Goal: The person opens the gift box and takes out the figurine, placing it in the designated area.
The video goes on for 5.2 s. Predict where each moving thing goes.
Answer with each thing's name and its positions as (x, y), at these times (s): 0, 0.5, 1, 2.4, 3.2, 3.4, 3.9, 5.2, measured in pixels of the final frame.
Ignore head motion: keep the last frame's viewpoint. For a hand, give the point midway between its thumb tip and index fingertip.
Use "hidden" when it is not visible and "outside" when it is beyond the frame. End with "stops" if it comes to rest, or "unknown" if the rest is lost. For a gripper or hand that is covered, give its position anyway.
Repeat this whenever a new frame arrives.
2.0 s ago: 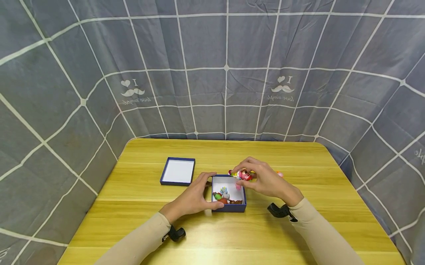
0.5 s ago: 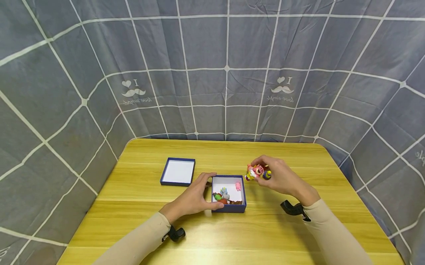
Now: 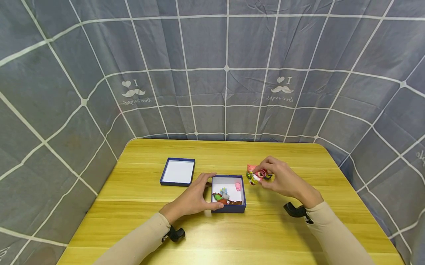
red and white figurine: (259, 176) (258, 180) (257, 182) (254, 183) (255, 179) stops
right hand: (256, 178) (256, 182) (254, 185) (252, 182) (241, 183) (235, 185) (226, 189) (218, 197)

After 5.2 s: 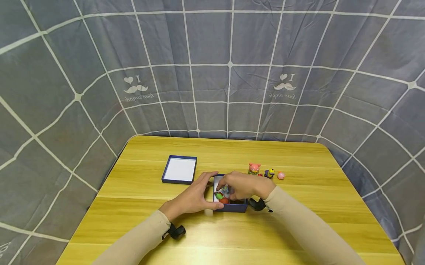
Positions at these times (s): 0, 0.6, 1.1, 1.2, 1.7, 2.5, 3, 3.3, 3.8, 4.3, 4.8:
small grey-blue figurine: (226, 191) (227, 190) (228, 188) (228, 188) (229, 188) (232, 185) (234, 184) (236, 183) (239, 182) (243, 180) (252, 180)
right hand: (221, 194) (224, 195) (225, 193) (225, 193) (225, 191) (227, 186) (230, 185) (233, 184) (237, 182) (240, 182) (249, 181)

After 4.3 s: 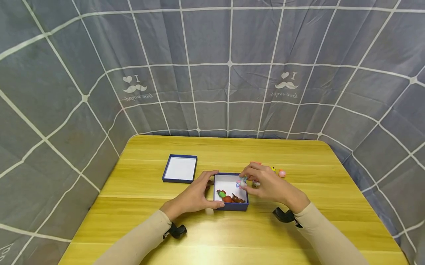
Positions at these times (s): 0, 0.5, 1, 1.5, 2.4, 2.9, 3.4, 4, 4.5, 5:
small grey-blue figurine: (242, 182) (251, 181) (258, 180) (265, 178) (272, 180) (272, 183) (271, 186) stops
right hand: (239, 184) (249, 182) (256, 181) (262, 181) (269, 181) (269, 184) stops

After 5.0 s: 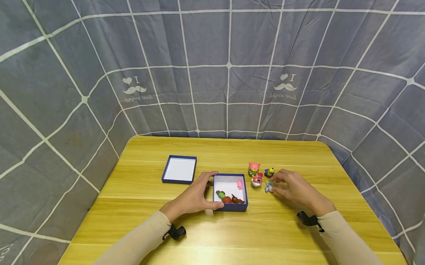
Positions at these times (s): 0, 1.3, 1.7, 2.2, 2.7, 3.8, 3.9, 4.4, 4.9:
right hand: (269, 187) (265, 181) (259, 181) (247, 187) (236, 190) (226, 193) (225, 194) (221, 198) (220, 201)

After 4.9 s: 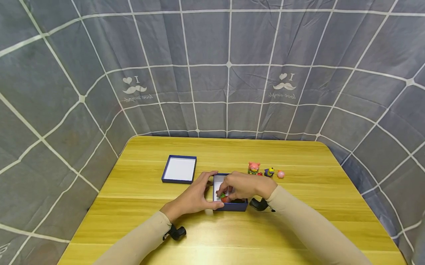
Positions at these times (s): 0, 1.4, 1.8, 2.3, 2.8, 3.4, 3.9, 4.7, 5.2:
green and orange-brown figurine: (224, 197) (223, 196) (223, 195) (224, 195) (225, 193) (229, 189) (233, 184) (245, 182) (255, 182)
right hand: (220, 200) (219, 202) (219, 203) (220, 201) (220, 198) (225, 192) (231, 188) (240, 186) (250, 186)

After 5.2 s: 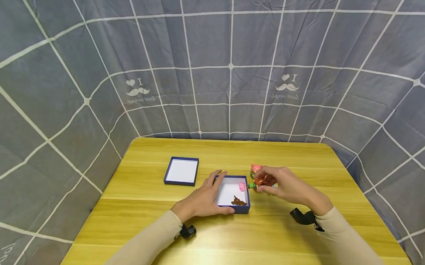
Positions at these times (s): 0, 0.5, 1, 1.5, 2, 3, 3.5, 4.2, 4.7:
green and orange-brown figurine: (259, 183) (266, 182) (276, 182) (285, 181) (288, 182) stops
right hand: (254, 187) (263, 186) (271, 187) (280, 182) (284, 183) stops

